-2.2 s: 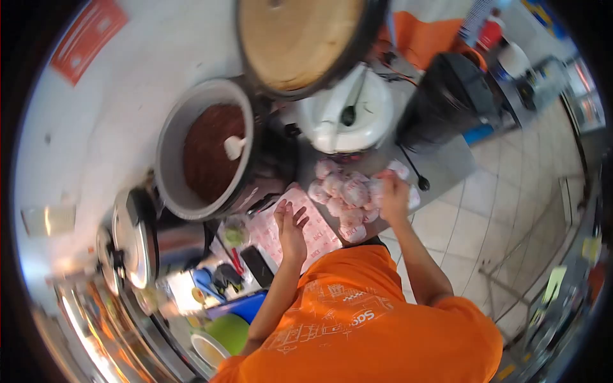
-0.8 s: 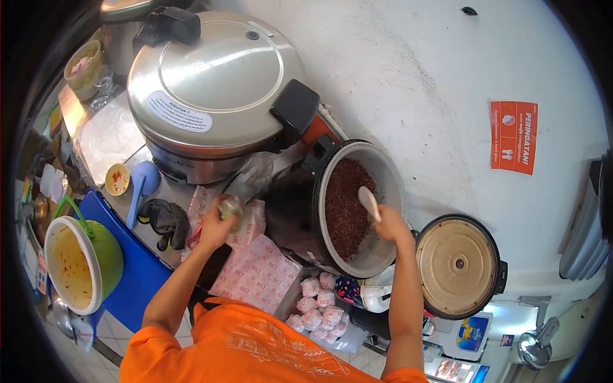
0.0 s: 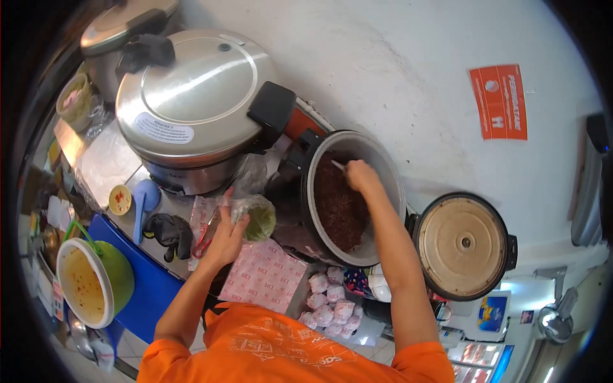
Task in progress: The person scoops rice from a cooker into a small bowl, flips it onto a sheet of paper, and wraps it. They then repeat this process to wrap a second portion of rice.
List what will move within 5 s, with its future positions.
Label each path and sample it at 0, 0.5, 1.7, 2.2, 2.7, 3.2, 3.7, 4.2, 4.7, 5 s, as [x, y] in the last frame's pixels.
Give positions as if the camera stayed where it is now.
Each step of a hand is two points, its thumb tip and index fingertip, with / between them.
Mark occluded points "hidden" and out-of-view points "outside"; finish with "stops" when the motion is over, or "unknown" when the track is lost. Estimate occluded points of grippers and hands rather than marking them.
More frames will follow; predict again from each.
white rice paddle: [340, 167] [377, 191] [366, 204] [370, 193] [341, 184] [354, 186] [342, 201] stops
small green plastic-lined bowl: [256, 220] [355, 183] [374, 190] [364, 188] [354, 187] [358, 193] [341, 173] [308, 274] [266, 279] [261, 276]
round portion of red rice: hidden hidden hidden [364, 189] [365, 192] [366, 196] [353, 172] [309, 270] [291, 274] [285, 275]
left hand: [245, 217]/[231, 190] [363, 165]/[348, 151] [386, 176]/[381, 181] [377, 170]/[378, 180] [368, 168]/[371, 174] [372, 175]/[371, 167] [348, 150]/[356, 156] [298, 265]/[319, 261] [257, 259]/[266, 242] [259, 249]/[262, 232]
right hand: [352, 175]/[352, 174] [392, 210]/[389, 204] [383, 237]/[391, 219] [400, 229]/[398, 215] [377, 223]/[377, 207] [397, 230]/[399, 213] [378, 239]/[381, 220] [339, 280]/[325, 263] [261, 288]/[271, 271] [258, 290]/[264, 270]

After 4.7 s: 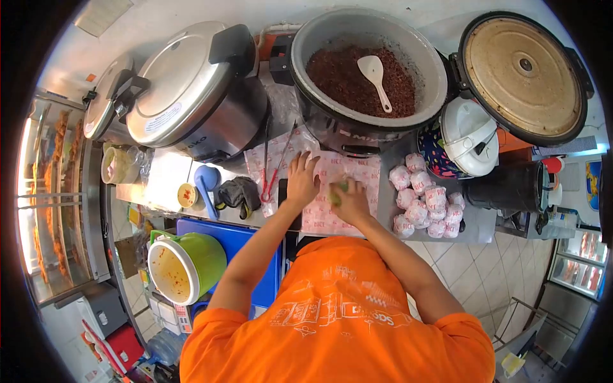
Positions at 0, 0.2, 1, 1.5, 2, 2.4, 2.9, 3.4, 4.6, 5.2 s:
small green plastic-lined bowl: [338, 193] [337, 194] [271, 157] [277, 158] stops
pink printed wrapping paper: [340, 194] [340, 194] [340, 194] [354, 188] [388, 205] [388, 213] [402, 215] [413, 230] [394, 199] [384, 195]
round portion of red rice: [344, 171] [344, 177] [343, 192] [343, 192] [343, 192] [343, 192] hidden hidden hidden hidden
left hand: [317, 175]/[315, 154] [318, 166]/[312, 148] [317, 177]/[314, 158] [327, 162]/[329, 155] [325, 169]/[327, 161] [328, 177]/[335, 171] [347, 220]/[356, 199] [349, 207]/[351, 200] [333, 212]/[331, 201] [329, 191]/[324, 184]
right hand: [332, 203]/[335, 181] [335, 208]/[332, 184] [269, 169]/[272, 140] [368, 173]/[379, 160] [373, 180]/[377, 180] [375, 184]/[378, 181] [368, 208]/[387, 186] [363, 208]/[369, 186] [357, 216]/[360, 208] [363, 192]/[364, 189]

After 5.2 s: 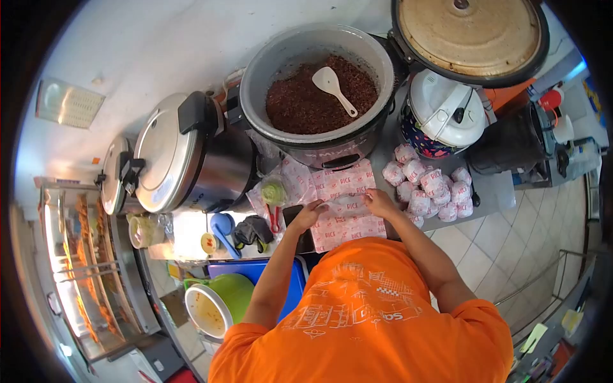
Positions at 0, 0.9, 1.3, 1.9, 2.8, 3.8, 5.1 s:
pink printed wrapping paper: [345, 206] [346, 207] [343, 207] [343, 205] [359, 206] [366, 200] [393, 210]
left hand: [327, 208]/[325, 202] [335, 220]/[332, 212] [331, 217]/[332, 213] [333, 211]/[328, 201] [343, 186]/[351, 191] [357, 175]/[379, 183] [377, 203]/[369, 191]
right hand: [361, 199]/[363, 196] [363, 216]/[364, 209] [363, 208]/[361, 208] [359, 205]/[358, 201] [371, 209]/[370, 196] [376, 186]/[368, 184] [400, 159]/[396, 157]

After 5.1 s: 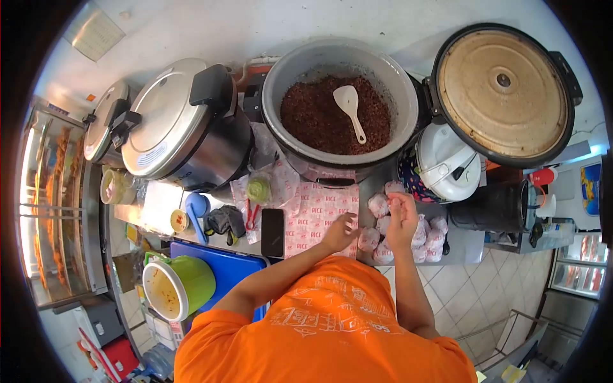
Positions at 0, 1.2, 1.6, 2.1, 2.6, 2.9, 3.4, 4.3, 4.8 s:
white rice paddle: [350, 107] [355, 85] [370, 109] [385, 147] [440, 160] [451, 186] [410, 140] [360, 92] [351, 94]
small green plastic-lined bowl: [259, 189] [261, 183] [286, 174] [354, 196] [356, 91] [359, 102] [355, 133] [327, 93] [320, 105]
left hand: [358, 230]/[352, 216] [248, 186]/[244, 165] [267, 161]/[259, 139] [356, 194]/[353, 159] [370, 83]/[356, 70] [372, 101]/[363, 91] [371, 119]/[363, 115] [316, 65]/[328, 72] [307, 81]/[327, 82]
right hand: [397, 199]/[392, 195] [370, 106]/[363, 96] [353, 151]/[362, 149] [366, 192]/[371, 188] [439, 182]/[420, 188] [458, 198]/[440, 212] [438, 161]/[431, 149] [375, 110]/[368, 94] [363, 109]/[355, 96]

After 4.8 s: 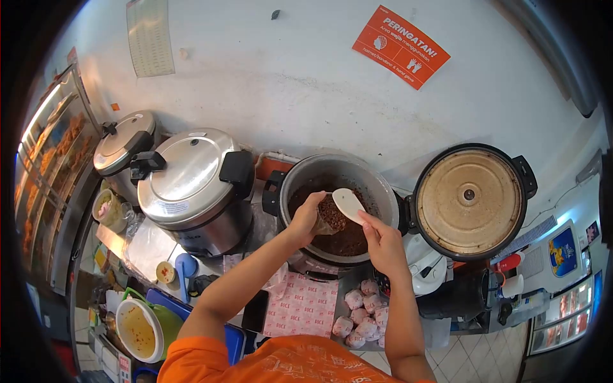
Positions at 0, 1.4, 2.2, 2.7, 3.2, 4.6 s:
white rice paddle: [351, 208] [333, 220] [345, 229] stops
small green plastic-lined bowl: [329, 214] [317, 208] [314, 311] [296, 306] [275, 296] [255, 271]
round portion of red rice: [331, 212] [321, 204] [315, 310] hidden hidden [305, 309]
left hand: [323, 193]/[336, 197] [312, 202]/[313, 196] [283, 296]/[289, 293] [271, 302]/[269, 293] [267, 285]/[272, 284] [294, 287]/[296, 278]
right hand: [363, 225]/[358, 214] [351, 237]/[347, 225] [326, 296]/[312, 295] [293, 317]/[291, 302] [277, 300]/[283, 280] [324, 305]/[325, 301]

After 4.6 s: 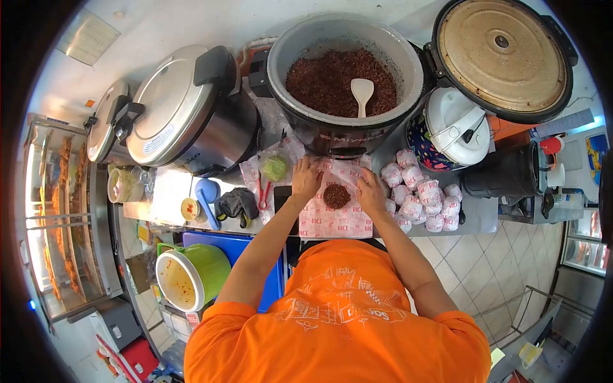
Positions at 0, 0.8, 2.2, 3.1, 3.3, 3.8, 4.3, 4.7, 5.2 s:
small green plastic-lined bowl: [274, 168] [274, 168] [274, 168] [274, 168] [274, 168] [274, 168] [279, 165] [270, 158] [325, 206]
left hand: [320, 174]/[321, 163] [317, 168]/[316, 162] [314, 192]/[319, 189] [316, 178]/[320, 168] [314, 178]/[317, 168] [315, 176]/[313, 162] [285, 172]/[277, 152] [279, 165]/[265, 147] [310, 195]/[329, 188]
right hand: [359, 188]/[359, 182] [364, 178]/[368, 172] [365, 190]/[358, 179] [365, 181]/[370, 169] [365, 182]/[371, 169] [366, 179]/[369, 171] [364, 183]/[372, 171] [364, 182]/[372, 162] [366, 185]/[372, 172]

